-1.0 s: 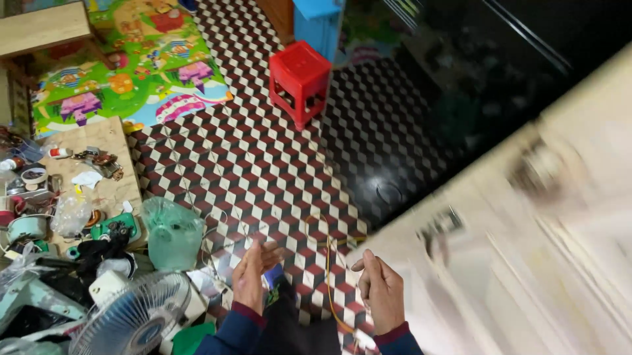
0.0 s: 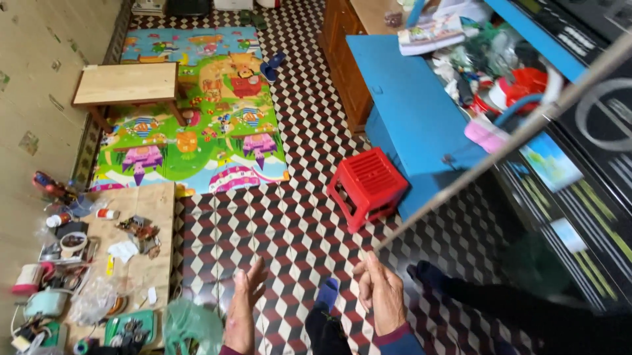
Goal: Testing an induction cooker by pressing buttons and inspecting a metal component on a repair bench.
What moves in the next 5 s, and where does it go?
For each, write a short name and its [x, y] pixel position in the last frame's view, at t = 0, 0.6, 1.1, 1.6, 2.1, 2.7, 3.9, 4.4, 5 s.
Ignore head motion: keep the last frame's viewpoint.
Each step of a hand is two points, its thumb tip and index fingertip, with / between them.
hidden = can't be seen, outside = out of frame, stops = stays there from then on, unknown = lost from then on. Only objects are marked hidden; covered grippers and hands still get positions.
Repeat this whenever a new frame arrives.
left hand: [235, 267]/[258, 259] [256, 100]/[258, 103] [238, 36]/[241, 48] outside outside outside outside outside outside
right hand: [372, 253]/[352, 275] [347, 98]/[335, 108] [308, 40]/[308, 54] outside outside outside outside outside outside

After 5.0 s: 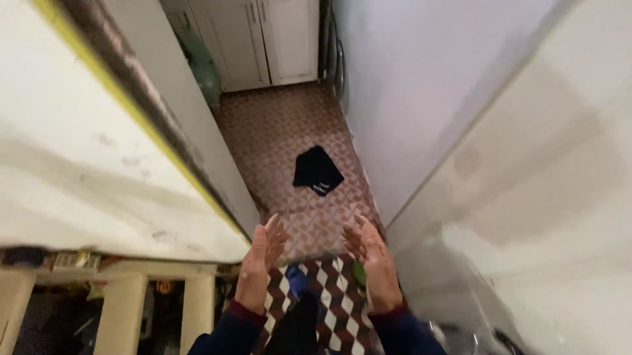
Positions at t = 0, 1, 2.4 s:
left hand: [257, 229]/[278, 216] [268, 57]/[276, 69] [172, 62]/[175, 69]
right hand: [368, 228]/[354, 215] [323, 45]/[313, 57] [227, 2]/[227, 17]

